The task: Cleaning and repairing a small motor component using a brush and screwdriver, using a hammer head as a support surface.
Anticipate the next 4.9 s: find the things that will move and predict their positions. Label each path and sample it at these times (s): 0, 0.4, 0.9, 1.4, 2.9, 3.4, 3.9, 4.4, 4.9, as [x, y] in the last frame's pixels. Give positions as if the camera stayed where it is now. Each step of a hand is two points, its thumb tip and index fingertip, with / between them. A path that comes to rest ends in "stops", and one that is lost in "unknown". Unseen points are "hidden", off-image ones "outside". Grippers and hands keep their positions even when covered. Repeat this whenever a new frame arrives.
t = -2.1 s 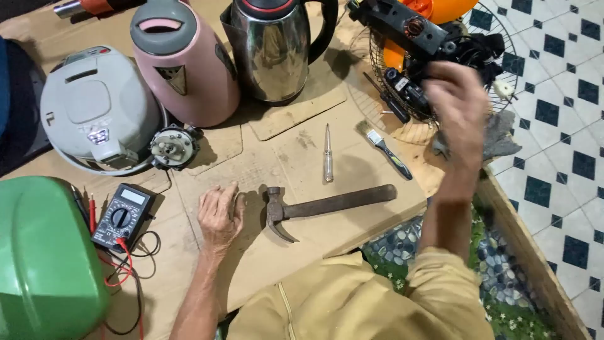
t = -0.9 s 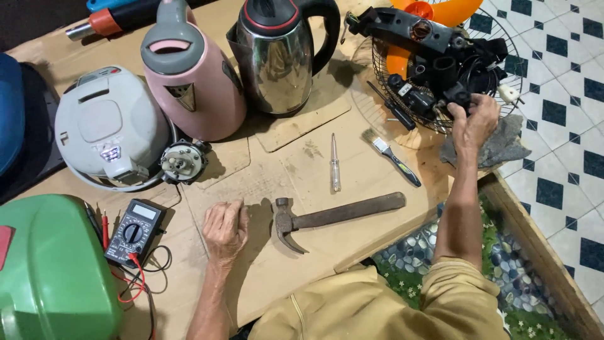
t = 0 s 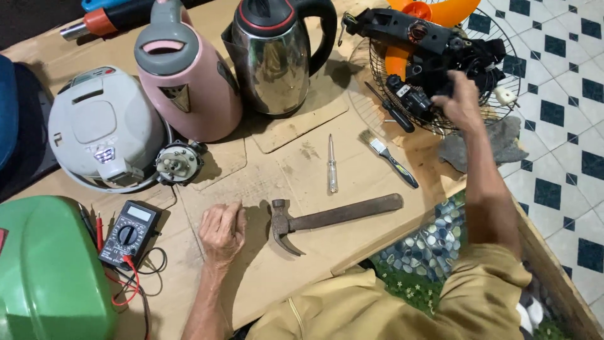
black plastic fan motor bracket with metal link: [438, 80] [489, 79] [353, 126] [273, 191] [229, 211] [222, 197] [218, 196] [217, 198] [223, 209]
small paintbrush: [388, 158] [388, 158] [388, 158] [388, 158] [388, 158] [388, 158] [388, 158] [379, 150] [279, 179]
left hand: [241, 211]/[240, 204] [240, 210]/[237, 199] [268, 208]/[261, 187] [251, 207]/[250, 178] [224, 215]/[208, 198] [268, 195]/[268, 172] [267, 199]/[263, 193] [267, 206]/[264, 202] [275, 220]/[273, 220]
right hand: [432, 100]/[447, 73] [478, 91]/[489, 68] [370, 122]/[354, 109] [261, 164]/[266, 172] [278, 189]/[275, 177] [274, 195]/[270, 183] [363, 164]/[374, 149] [391, 164]/[391, 154] [296, 185]/[286, 171]

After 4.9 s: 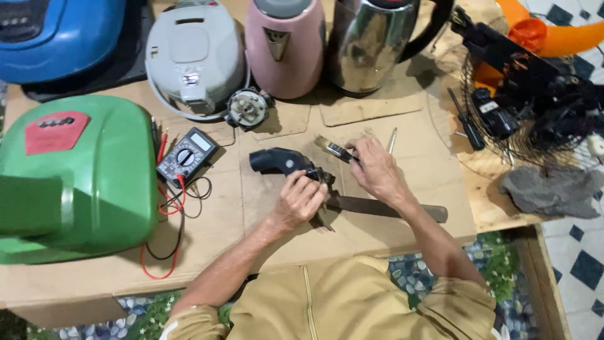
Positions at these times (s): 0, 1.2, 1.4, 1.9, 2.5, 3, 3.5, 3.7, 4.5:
black plastic fan motor bracket with metal link: [282, 162] [274, 162] [272, 162] [284, 171] [289, 163] [290, 162] [293, 154] stops
small paintbrush: [340, 152] [309, 153] [310, 148] [317, 152] [319, 147] [319, 143] [327, 139] [336, 146] [349, 129]
left hand: [326, 188]/[324, 188] [310, 173]/[304, 166] [308, 172]/[301, 164] [309, 184]/[296, 158] [288, 181]/[283, 151] [292, 176]/[288, 145] [291, 167]/[288, 139] [290, 164]/[280, 138] [287, 171]/[281, 145]
right hand: [352, 164]/[348, 147] [332, 159]/[335, 150] [341, 150]/[337, 146] [345, 158]/[337, 144] [343, 153]/[337, 139] [348, 147]/[343, 133] [354, 143]/[353, 129] [353, 151]/[351, 139] [367, 130]/[364, 120]

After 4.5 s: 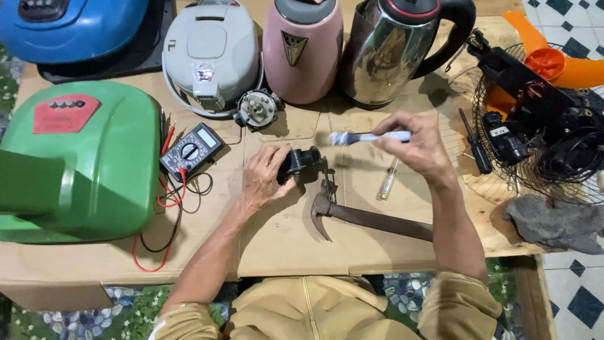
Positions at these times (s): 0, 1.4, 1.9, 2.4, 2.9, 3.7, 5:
black plastic fan motor bracket with metal link: [297, 161] [297, 166] [298, 164] [296, 166] [314, 147] [310, 140] [304, 144]
small paintbrush: [361, 138] [325, 143] [324, 124] [312, 151] [355, 123] [318, 148] [356, 132]
left hand: [291, 176]/[288, 149] [291, 176]/[284, 157] [290, 177]/[284, 158] [292, 180]/[281, 158] [309, 159]/[302, 138] [300, 157]/[291, 132] [301, 159]/[291, 134]
right hand: [377, 143]/[375, 133] [335, 146]/[335, 139] [337, 126]/[337, 119] [317, 158]/[309, 153] [373, 113]/[369, 113] [320, 153]/[320, 149] [372, 130]/[368, 127]

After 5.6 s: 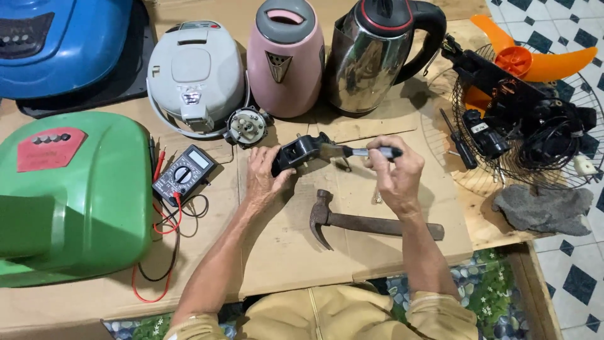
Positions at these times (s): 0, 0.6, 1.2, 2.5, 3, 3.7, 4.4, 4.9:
small paintbrush: [359, 152] [354, 161] [340, 155] [340, 163] [336, 157] [334, 162] [355, 153] [365, 138]
right hand: [372, 149]/[369, 148] [363, 154]/[360, 154] [348, 161]/[349, 160] [346, 167]/[346, 166] [344, 164]/[344, 161] [337, 166]/[337, 163] [366, 153]/[365, 152] [376, 133]/[374, 133]

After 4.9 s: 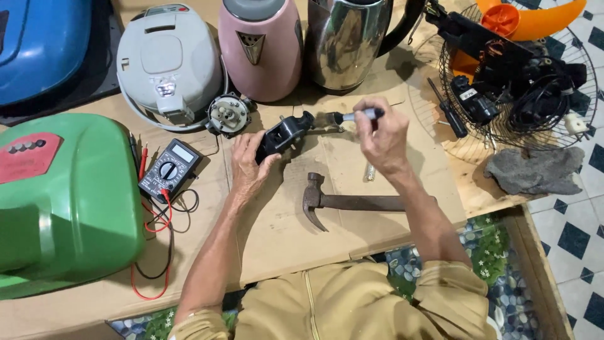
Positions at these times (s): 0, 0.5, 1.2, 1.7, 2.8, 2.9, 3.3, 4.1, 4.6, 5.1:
black plastic fan motor bracket with metal link: [282, 136] [296, 151] [295, 151] [295, 154] [303, 157] [302, 157] [303, 158] [302, 162] [306, 162] [304, 157]
small paintbrush: [347, 117] [345, 111] [305, 111] [329, 103] [310, 115] [309, 124] [333, 97] [362, 142] [366, 138] [379, 125]
left hand: [280, 155]/[265, 132] [272, 160]/[277, 143] [270, 160]/[261, 128] [282, 177]/[276, 138] [282, 161]/[287, 149] [282, 163]/[285, 148] [283, 160]/[283, 154] [286, 170]/[288, 150] [287, 170]/[291, 152] [287, 166]/[286, 148]
right hand: [357, 111]/[355, 111] [345, 111]/[342, 110] [304, 106]/[300, 103] [329, 92]/[328, 94] [315, 109]/[312, 106] [309, 117]/[307, 115] [332, 98]/[332, 95] [369, 135]/[367, 136] [366, 130]/[365, 131] [376, 123]/[373, 123]

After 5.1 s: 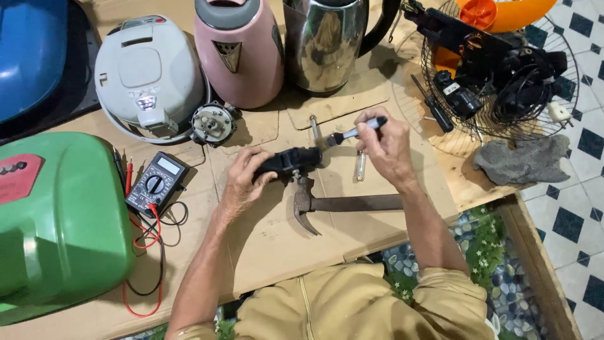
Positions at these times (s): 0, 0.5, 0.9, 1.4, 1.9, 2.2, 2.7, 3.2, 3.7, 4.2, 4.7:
black plastic fan motor bracket with metal link: [292, 161] [284, 153] [268, 150] [261, 159] [277, 163] [279, 162] [271, 154] [269, 153] [272, 150] [269, 155] [250, 151]
small paintbrush: [349, 133] [362, 155] [370, 165] [410, 134] [392, 127] [392, 127] [392, 127] [392, 127] hidden hidden hidden
clear-handled tester screwdriver: [361, 162] [361, 162] [361, 162] [361, 162] [361, 162] [360, 148] [304, 145] [324, 109] [236, 139] [192, 162] [179, 172]
left hand: [276, 172]/[272, 154] [266, 153]/[265, 150] [246, 147]/[253, 157] [237, 153]/[253, 168] [278, 174]/[266, 160] [278, 193]/[274, 161] [275, 181]/[260, 147] [268, 169]/[259, 151] [261, 157]/[261, 141] [283, 175]/[252, 132] [264, 167]/[238, 136]
right hand: [361, 124]/[358, 124] [355, 166]/[353, 164] [365, 180]/[363, 177] [408, 156]/[394, 154] [369, 176]/[355, 170] [362, 171]/[356, 169] [358, 142]/[358, 130] [367, 101]/[399, 69] [339, 123]/[345, 108] [321, 128]/[328, 112] [327, 124]/[339, 110]

